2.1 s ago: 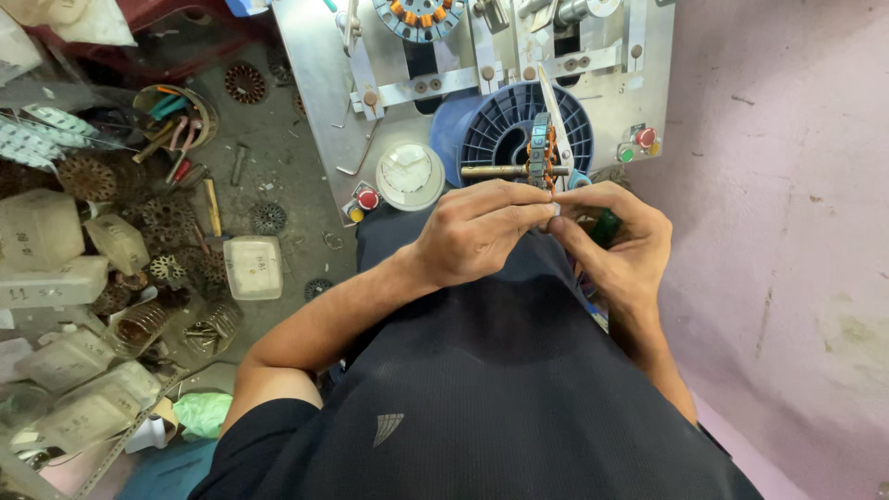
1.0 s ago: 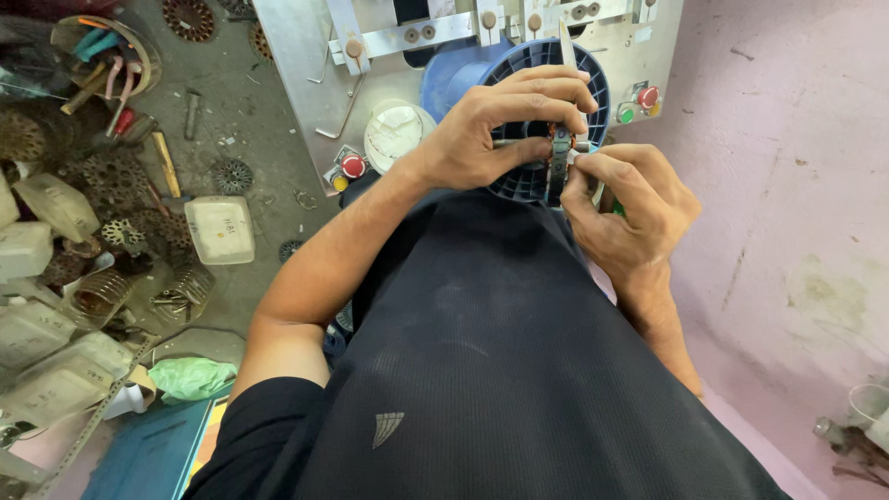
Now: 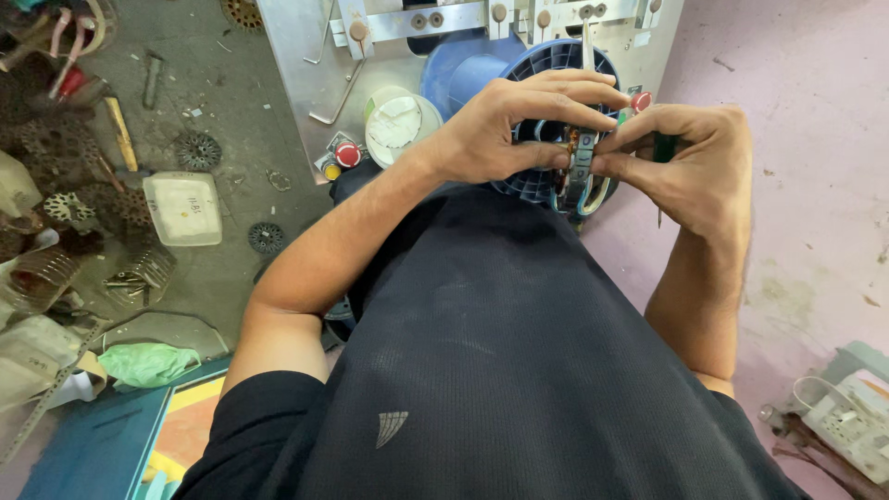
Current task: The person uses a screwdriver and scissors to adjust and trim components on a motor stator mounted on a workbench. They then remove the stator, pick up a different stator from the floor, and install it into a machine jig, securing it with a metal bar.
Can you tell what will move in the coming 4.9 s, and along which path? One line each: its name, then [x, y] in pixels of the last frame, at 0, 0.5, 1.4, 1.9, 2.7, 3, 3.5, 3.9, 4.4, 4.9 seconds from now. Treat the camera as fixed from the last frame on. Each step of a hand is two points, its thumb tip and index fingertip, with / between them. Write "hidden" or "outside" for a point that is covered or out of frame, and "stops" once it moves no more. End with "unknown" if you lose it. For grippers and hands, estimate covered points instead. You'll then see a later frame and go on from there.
green-handled screwdriver: [664, 149] [640, 155] [660, 222] [661, 193] [673, 136] [685, 188] [614, 177] [610, 171] hidden hidden
blue-handled scissors: [590, 90] [590, 90] [590, 90] [590, 90] [590, 90] [590, 90] [614, 111] [612, 112] [599, 114] [619, 132]
copper-wound stator on a shaft: [582, 161] [586, 149] [570, 155] [570, 156] [568, 161] [571, 141] [604, 132] stops
left hand: [571, 171]/[612, 126] [581, 158]/[615, 97] [556, 165]/[594, 121] [563, 173]/[595, 128] [564, 166]/[588, 134] [551, 144]/[558, 100] [416, 111]/[418, 105] [420, 117]/[419, 110] [407, 109]/[407, 107] [447, 132]/[445, 117]
right hand: [592, 157]/[611, 150] [602, 157]/[613, 146] [627, 198]/[698, 228] [622, 187]/[694, 207] [623, 142]/[705, 124] [627, 173]/[674, 163] [595, 178]/[617, 159] [584, 178]/[616, 156] [572, 175]/[598, 147] [615, 172]/[633, 151]

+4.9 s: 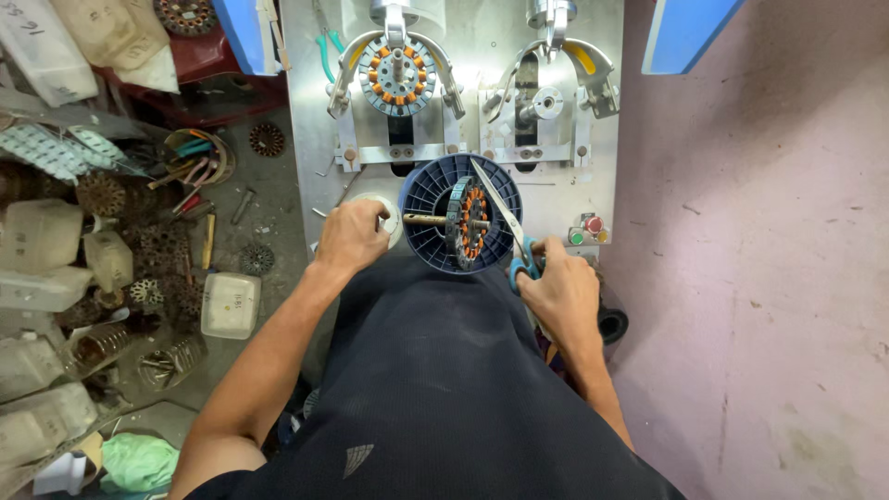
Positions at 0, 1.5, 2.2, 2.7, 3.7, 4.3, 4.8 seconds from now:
green-handled screwdriver: hidden [522, 318] [494, 279] [490, 289] [503, 286] [497, 293] [495, 277]
blue-handled scissors: [517, 231] [501, 263] [481, 212] stops
small white insulation piece: hidden [437, 200] [457, 256] [454, 252] [465, 262] stops
left hand: [384, 223]/[385, 212] [434, 206]/[433, 186] [449, 258]/[453, 247] [444, 254]/[447, 242] [458, 267]/[463, 257] [450, 260]/[450, 247] [445, 261]/[446, 251]
right hand: [520, 266]/[537, 249] [484, 306]/[502, 291] [465, 257]/[466, 249] [459, 256]/[462, 246] [471, 264]/[477, 252] stops

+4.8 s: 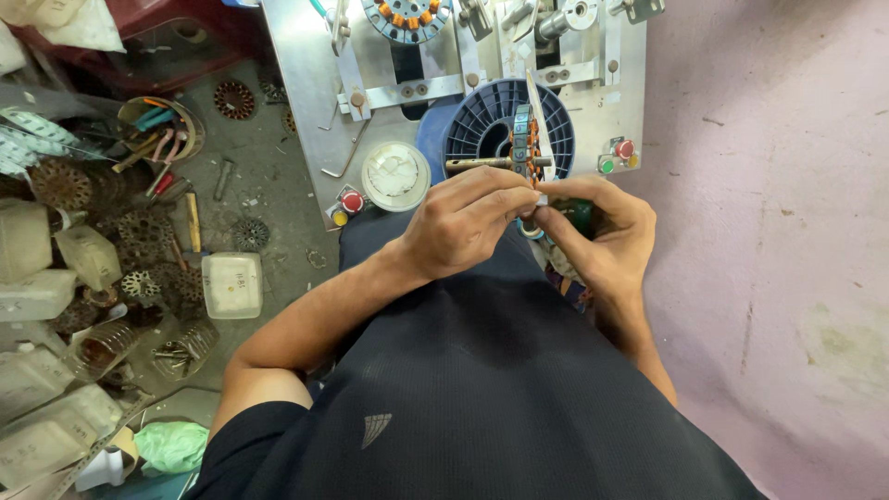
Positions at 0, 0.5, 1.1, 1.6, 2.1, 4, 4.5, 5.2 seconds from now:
green-handled screwdriver: [576, 215] [585, 210] [570, 198] [589, 168] [588, 148] hidden hidden [657, 92]
copper-wound stator on a shaft: [525, 146] [525, 171] [522, 167] [520, 165] [521, 166] [531, 160] [532, 159] [522, 156]
small white insulation piece: [542, 199] [543, 178] [535, 169] [539, 171] hidden hidden hidden hidden
left hand: [524, 206]/[530, 193] [519, 188]/[541, 138] [519, 175]/[535, 142] [520, 174]/[536, 138] [521, 173]/[537, 132] [524, 222]/[549, 113] [524, 223]/[552, 114] [500, 182]/[532, 105]
right hand: [538, 207]/[547, 188] [547, 185]/[556, 180] [541, 173]/[544, 166] [548, 177]/[548, 157] [542, 172]/[555, 159] unknown

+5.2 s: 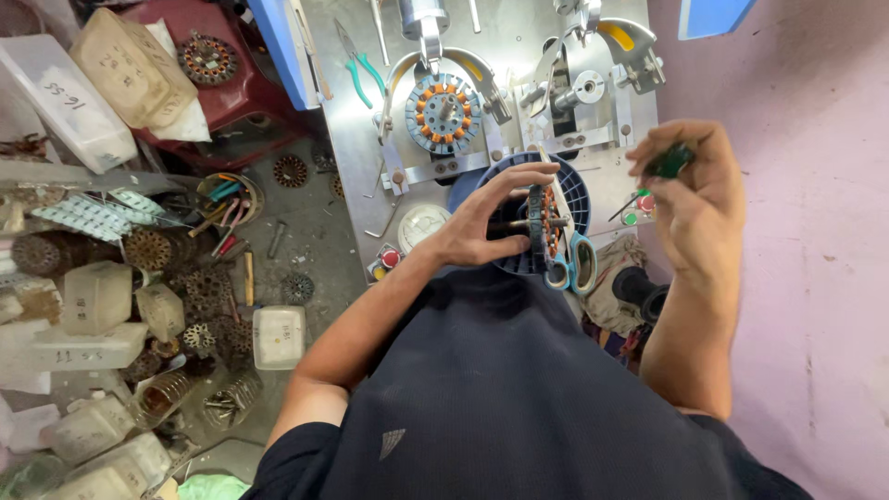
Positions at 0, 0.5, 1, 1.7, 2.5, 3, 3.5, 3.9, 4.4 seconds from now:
green-handled screwdriver: [661, 169] [643, 240] [616, 239] [592, 277] [635, 241] [593, 225] [624, 193] [575, 241] [655, 235]
copper-wound stator on a shaft: [543, 225] [542, 231] [534, 235] [532, 238] [539, 238] [533, 239] [536, 238] [533, 236] [526, 242]
left hand: [525, 247]/[550, 182] [524, 253]/[544, 199] [530, 253]/[544, 201] [535, 259]/[550, 215] [536, 240]/[556, 205] [538, 244]/[555, 210] [539, 244]/[556, 209] [536, 240]/[552, 200] [379, 60]/[364, 51]
right hand: [651, 176]/[668, 136] [629, 236]/[676, 221] [592, 240]/[653, 224] [571, 266]/[616, 294] [599, 237]/[669, 231] [574, 230]/[629, 190] [595, 207]/[634, 150] [572, 243]/[570, 224] [628, 231]/[688, 184]

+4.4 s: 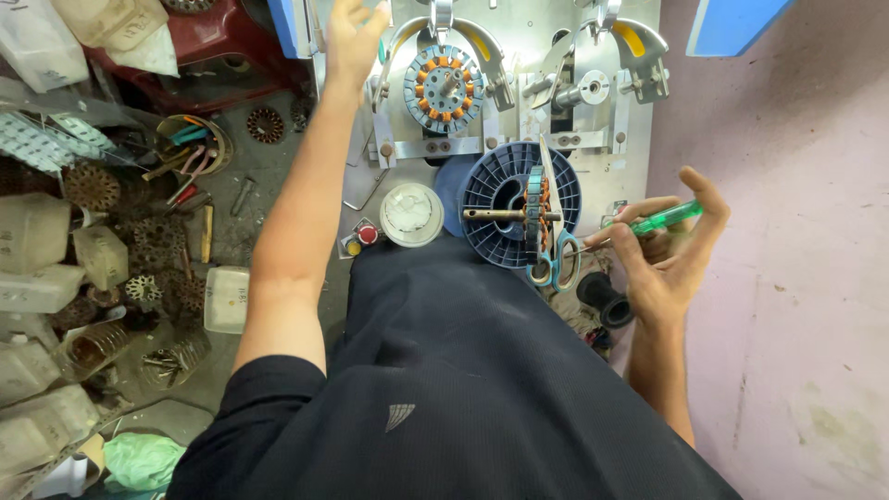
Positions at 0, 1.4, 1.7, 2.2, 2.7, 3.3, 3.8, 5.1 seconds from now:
green-handled screwdriver: [653, 222] [543, 183] stops
left hand: [390, 8]/outside [395, 64]/[388, 30] [400, 104]/[398, 62] [401, 79]/[398, 37] [414, 115]/[418, 88] [460, 141]/[478, 125] [508, 146]/[504, 140] [495, 147]/[503, 148]
right hand: [623, 218]/[688, 179] [514, 112]/[517, 104] [412, 71]/[402, 56] [406, 81]/[403, 73] [430, 29]/[420, 31] [501, 89]/[487, 98] [538, 121]/[524, 121] [527, 135]/[516, 140]

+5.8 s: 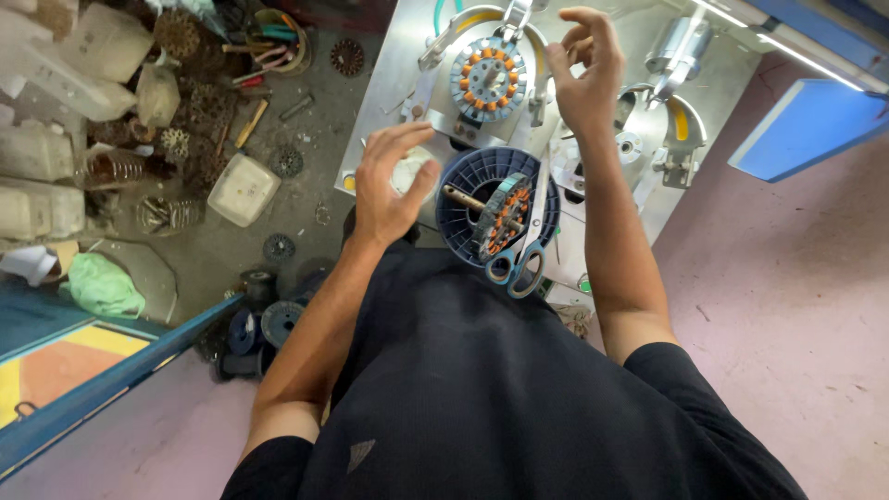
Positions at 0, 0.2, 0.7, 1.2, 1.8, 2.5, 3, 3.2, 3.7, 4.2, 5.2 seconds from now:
thin metal hex key: hidden hidden hidden hidden [596, 220] [597, 193] [512, 143] [499, 134] [496, 134] [495, 131] [530, 126]
left hand: [427, 165]/[423, 140] [357, 113]/[360, 114] [405, 125]/[396, 115] [406, 127]/[399, 120] [402, 145]/[394, 140] [484, 137]/[485, 132] [504, 140]/[506, 142] [487, 123]/[484, 122] [485, 119]/[480, 108] [486, 121]/[482, 104] [483, 119]/[484, 120]
right hand: [554, 46]/[563, 14] [578, 83]/[589, 50] [582, 230]/[590, 222] [557, 239]/[555, 229] [578, 243]/[586, 236] [604, 211]/[615, 200] [522, 147]/[525, 137] [513, 142]/[515, 138] [507, 151]/[499, 148] [505, 146]/[497, 148] [549, 156]/[557, 156]

